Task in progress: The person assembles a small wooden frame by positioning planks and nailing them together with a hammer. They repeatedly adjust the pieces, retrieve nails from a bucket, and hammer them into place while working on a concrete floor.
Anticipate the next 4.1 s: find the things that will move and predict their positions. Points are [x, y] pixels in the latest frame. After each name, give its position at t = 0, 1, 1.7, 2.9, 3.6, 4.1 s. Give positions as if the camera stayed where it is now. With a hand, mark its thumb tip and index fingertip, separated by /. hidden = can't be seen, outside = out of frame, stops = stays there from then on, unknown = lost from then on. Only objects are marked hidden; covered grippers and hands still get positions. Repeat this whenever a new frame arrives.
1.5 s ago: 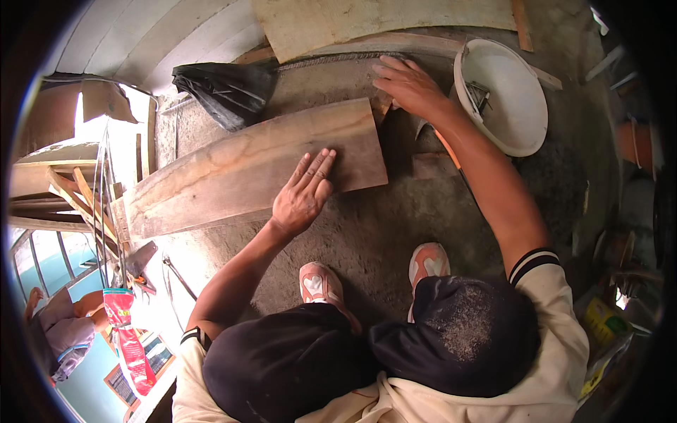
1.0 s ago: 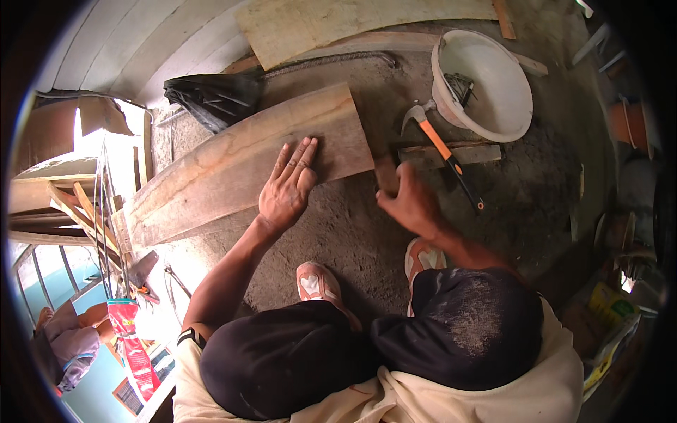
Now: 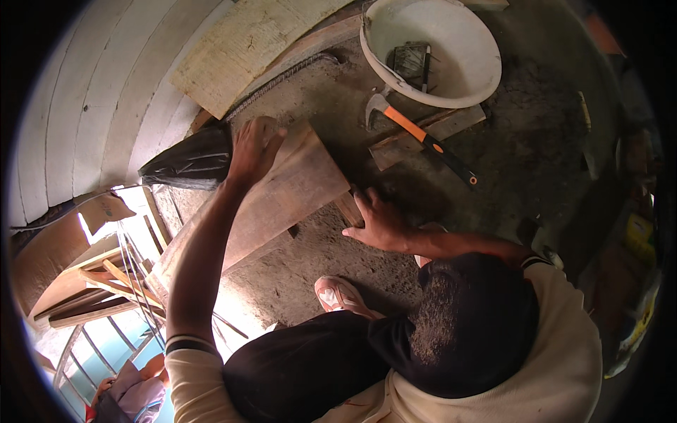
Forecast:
claw hammer with orange and black handle: [422, 136] [422, 136] [422, 136] [422, 136] [391, 164] [388, 189]
left hand: [284, 131]/[271, 122] [287, 123]/[273, 130] [296, 126]/[269, 137] [298, 127]/[273, 139] [300, 130]/[276, 147] [300, 129]/[274, 146]
right hand: [347, 234]/[356, 188] [343, 222]/[354, 185] [352, 229]/[361, 193] [353, 229]/[359, 194] [396, 179]/[385, 176] [394, 204]/[388, 200]

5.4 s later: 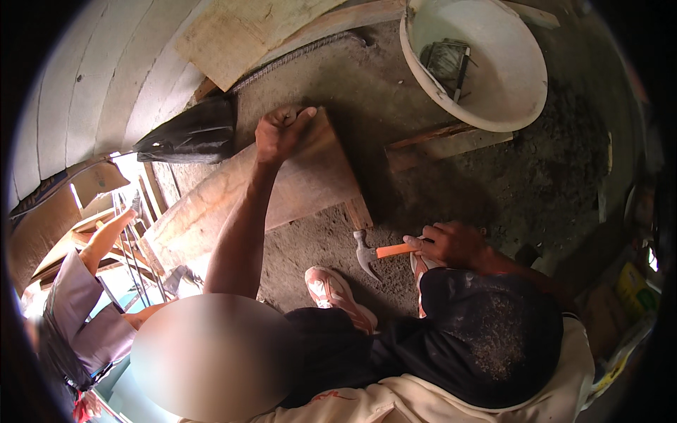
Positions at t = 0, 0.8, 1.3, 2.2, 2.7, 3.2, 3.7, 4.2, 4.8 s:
claw hammer with orange and black handle: [406, 249] [410, 165] [388, 148] [388, 144] [387, 130] [539, 69] hidden [619, 324] [385, 138]
metal nail: hidden [315, 104] [325, 112] [331, 116] [327, 110] [327, 110] [327, 110] [327, 110] hidden
left hand: [307, 112]/[285, 128] [305, 106]/[312, 103] [322, 114]/[322, 109] [330, 119]/[329, 109] [310, 97]/[305, 91] [309, 95]/[305, 91] [310, 95]/[306, 91] [310, 94]/[306, 93] [309, 92]/[300, 86]
right hand: [422, 254]/[405, 240] [411, 189]/[404, 168] [386, 170]/[388, 150] [380, 171]/[375, 140] [392, 166]/[394, 135] [440, 174]/[413, 141] [490, 199]/[467, 187] [450, 231]/[421, 172] [382, 153]/[394, 144]

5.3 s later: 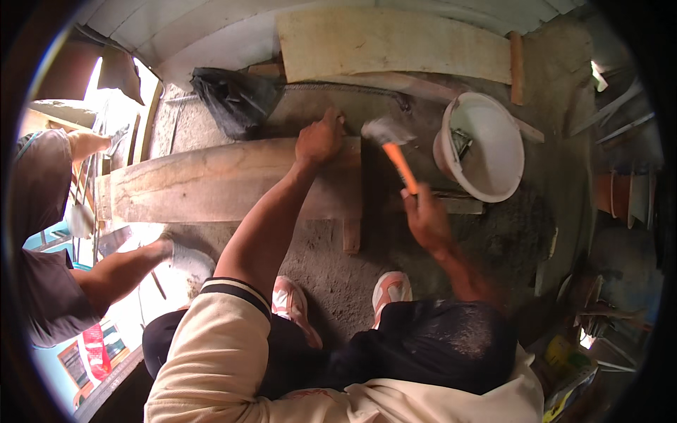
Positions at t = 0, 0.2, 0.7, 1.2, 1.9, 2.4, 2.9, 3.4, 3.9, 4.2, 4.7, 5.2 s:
claw hammer with orange and black handle: [405, 172] [415, 186] [403, 193] [409, 212] [400, 218] [398, 220] [399, 217] [421, 218] [409, 216] [406, 219] [402, 210] [403, 209]
metal nail: hidden hidden hidden hidden hidden hidden [471, 124] [338, 154] [376, 152] [368, 170] [355, 199] [323, 182]
left hand: [343, 115]/[334, 111] [342, 120]/[336, 116] [332, 121]/[327, 118] [418, 85]/[416, 81] [449, 135]/[448, 133] [440, 154]/[439, 145] [480, 123]/[475, 121] [334, 151]/[333, 150] [369, 139]/[367, 137] [440, 122]/[434, 126] [360, 196]/[350, 199] [327, 174]/[323, 176]
right hand: [402, 195]/[413, 192] [401, 197]/[409, 194] [407, 214]/[416, 209] [416, 238]/[429, 226] [410, 240]/[421, 227] [408, 238]/[418, 229] [408, 240]/[419, 229] [417, 234]/[420, 228] [410, 231]/[416, 225] [409, 235]/[414, 228] [410, 233]/[420, 215] [409, 232]/[422, 212]

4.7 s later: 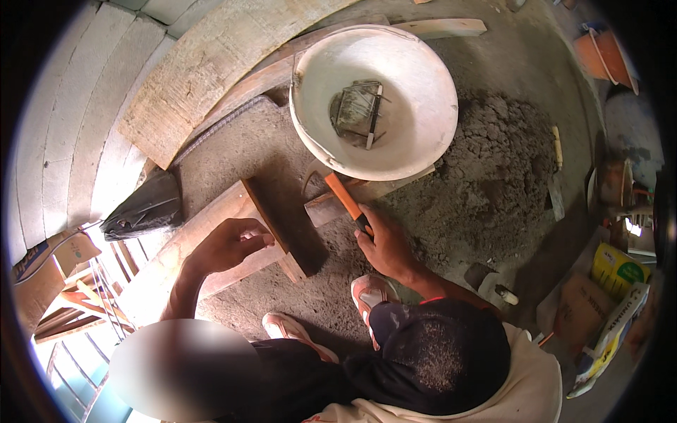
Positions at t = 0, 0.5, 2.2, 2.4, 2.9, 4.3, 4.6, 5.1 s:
claw hammer with orange and black handle: [348, 202] [346, 202] [339, 213] [339, 213] [339, 213] [321, 279] [316, 269] [314, 253]
metal nail: [271, 241] [241, 237] hidden hidden hidden hidden hidden hidden
metal nail: hidden hidden hidden hidden [309, 281] [280, 235] [279, 236] hidden
left hand: [270, 240]/[270, 239] [238, 230]/[240, 229] [153, 234]/[152, 225] [168, 228]/[168, 217] [308, 292]/[315, 282] [279, 241]/[275, 236] [279, 245]/[275, 236] [238, 227]/[220, 210]
right hand: [357, 233]/[362, 206] [351, 235]/[360, 203] [380, 80]/[384, 82] [381, 72]/[382, 69] [314, 285]/[307, 276] [334, 294]/[328, 266] [337, 285]/[333, 260] [326, 270]/[339, 258]

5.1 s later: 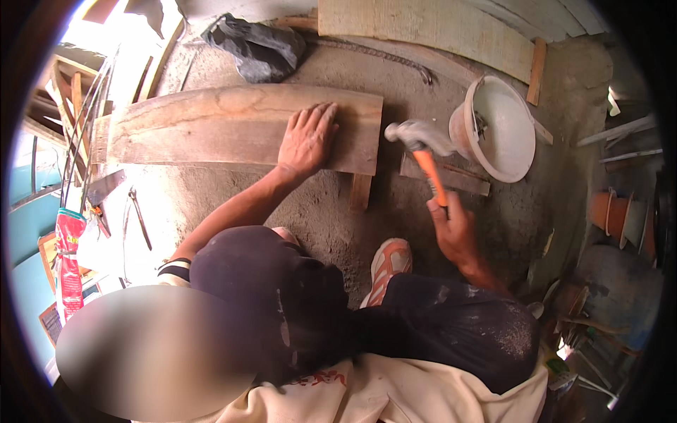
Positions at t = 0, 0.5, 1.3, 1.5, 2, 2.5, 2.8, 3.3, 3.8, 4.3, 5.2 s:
claw hammer with orange and black handle: [435, 180] [460, 182] [417, 190] [563, 264] [529, 249] [420, 190] [569, 247] [444, 205] [443, 146] [433, 141] [443, 146]
left hand: [335, 127]/[333, 103] [326, 125]/[329, 105] [330, 127]/[334, 109] [331, 129]/[335, 111] [331, 129]/[336, 110] [329, 129]/[335, 110] [328, 129]/[334, 109] [325, 132]/[334, 108] [337, 130]/[340, 112] [324, 132]/[323, 110] [316, 142]/[315, 117]
right hand: [432, 199]/[440, 197] [450, 205]/[450, 199] [415, 205]/[424, 207] [506, 245]/[497, 230] [464, 217]/[464, 212] [436, 208]/[442, 207] [504, 225]/[494, 215] [432, 208]/[439, 207] [449, 175]/[453, 154] [444, 171]/[439, 161] [424, 188]/[429, 166]

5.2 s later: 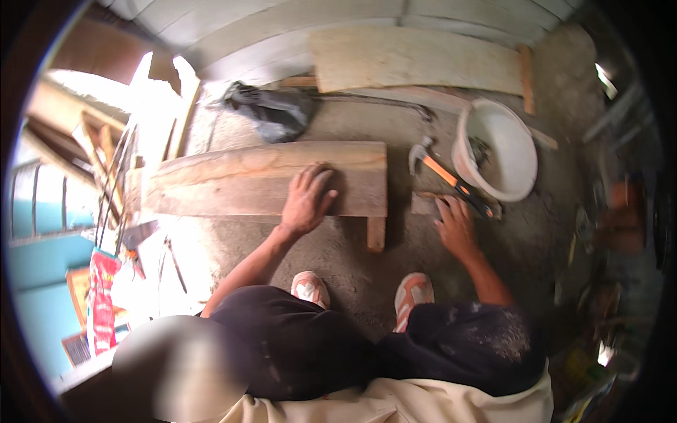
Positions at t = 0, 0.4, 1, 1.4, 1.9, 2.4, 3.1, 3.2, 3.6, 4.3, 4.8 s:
weathered grey-brown wooden batten: [455, 207] [451, 206] [459, 207] [462, 208] [460, 199] [418, 122] [268, 70] [277, 75] [288, 76] stops
wooden batten with protruding nails: hidden hidden hidden hidden hidden hidden [160, 142] [160, 142] [168, 141] [159, 143] [127, 139]
left hand: [332, 193]/[329, 170] [331, 183]/[325, 162] [330, 186]/[325, 165] [323, 188]/[319, 169] [326, 196]/[320, 175] [299, 205]/[298, 192] [156, 170]/[154, 169] [163, 153]/[157, 151] [174, 150]/[169, 152] [168, 145]/[164, 148] [133, 143]/[142, 126]
right hand: [438, 222]/[439, 201] [439, 222]/[441, 202] [434, 218]/[438, 196] [428, 219]/[435, 197] [430, 209]/[442, 183] [407, 132]/[417, 103] [273, 80]/[262, 62] [281, 85]/[269, 70] [294, 89]/[280, 76] [214, 164]/[229, 155] [221, 168]/[231, 157]

